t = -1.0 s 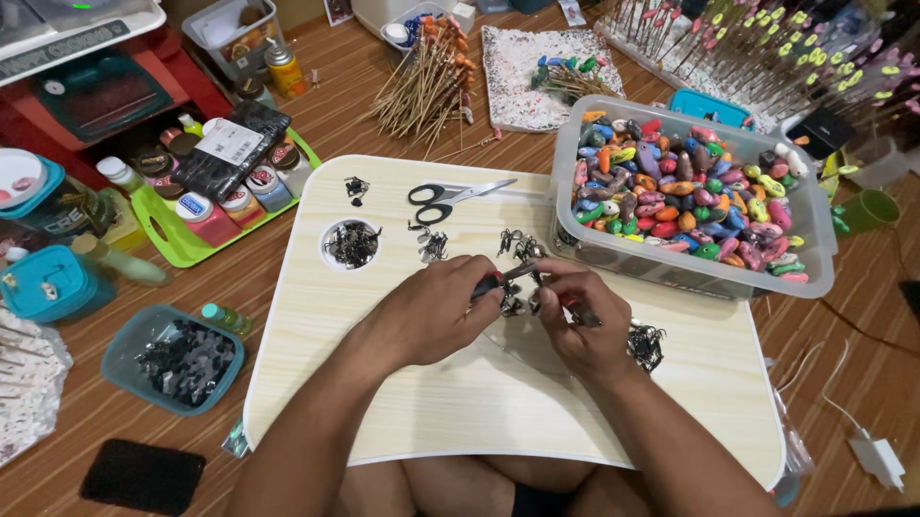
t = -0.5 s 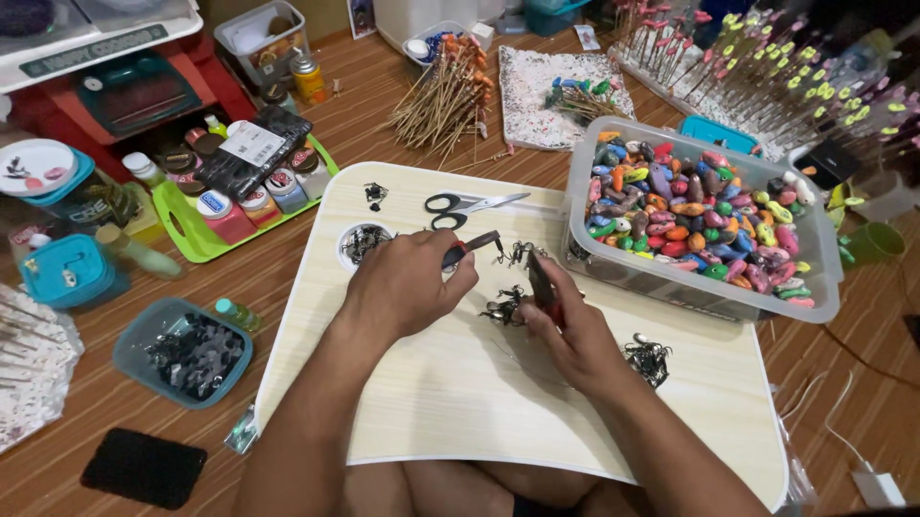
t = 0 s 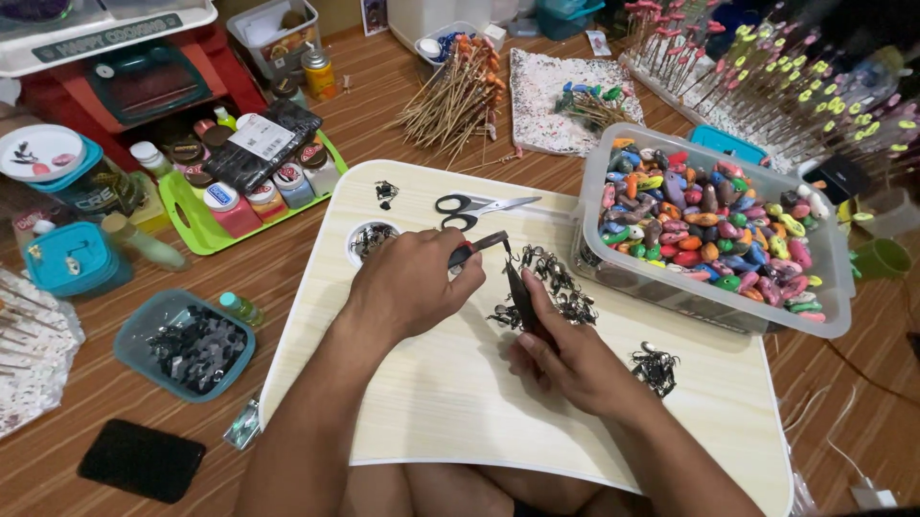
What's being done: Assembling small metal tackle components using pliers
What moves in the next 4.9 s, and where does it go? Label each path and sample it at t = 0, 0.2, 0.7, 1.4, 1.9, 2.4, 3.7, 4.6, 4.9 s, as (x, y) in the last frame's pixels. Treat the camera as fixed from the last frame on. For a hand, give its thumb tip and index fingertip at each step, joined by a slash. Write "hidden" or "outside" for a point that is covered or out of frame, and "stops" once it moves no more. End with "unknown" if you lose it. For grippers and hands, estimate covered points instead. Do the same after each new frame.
small red-and-black pliers: (471, 248) (473, 249) (489, 258) (503, 260) (494, 259) (475, 251) (494, 282) (456, 289) (437, 292)
long dark pliers with red handles: (525, 304) (523, 306) (536, 300) (552, 297) (538, 300) (550, 302) (622, 271) (609, 280) (585, 311)
small metal fishing hook assembly: (509, 251) (510, 252) (525, 256) (539, 256) (531, 258) (510, 261) hidden hidden hidden
left hand: (472, 259)/(456, 261) (473, 259)/(458, 263) (495, 267)/(476, 270) (519, 266)/(492, 276) (510, 267)/(482, 272) (486, 257)/(457, 263) (490, 300)/(479, 273) (543, 301)/(546, 286) (537, 288)/(562, 265)
right hand: (528, 339)/(522, 267) (524, 343)/(520, 269) (539, 326)/(538, 261) (556, 328)/(555, 262) (543, 329)/(548, 264) (553, 332)/(551, 263) (591, 281)/(584, 290) (595, 309)/(588, 271) (590, 338)/(571, 307)

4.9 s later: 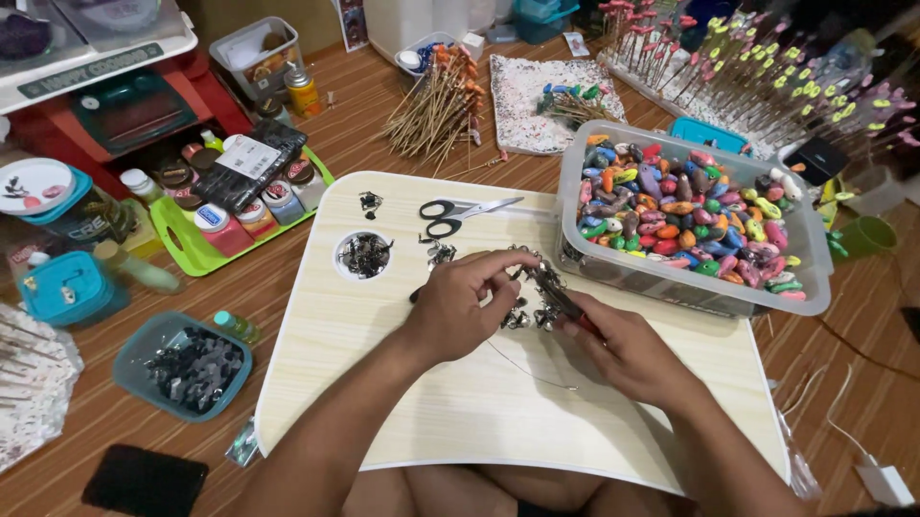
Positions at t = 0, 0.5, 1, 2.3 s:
long dark pliers with red handles: (566, 306) (571, 310) (564, 318) (602, 288)
small metal fishing hook assembly: hidden (524, 284) (525, 295) (507, 266)
left hand: (515, 286)/(537, 262) (515, 298)/(539, 275) (514, 309)/(535, 295) (501, 282)/(516, 261)
right hand: (573, 332)/(553, 303) (582, 335)/(560, 308) (563, 342)/(557, 312) (581, 301)/(576, 273)

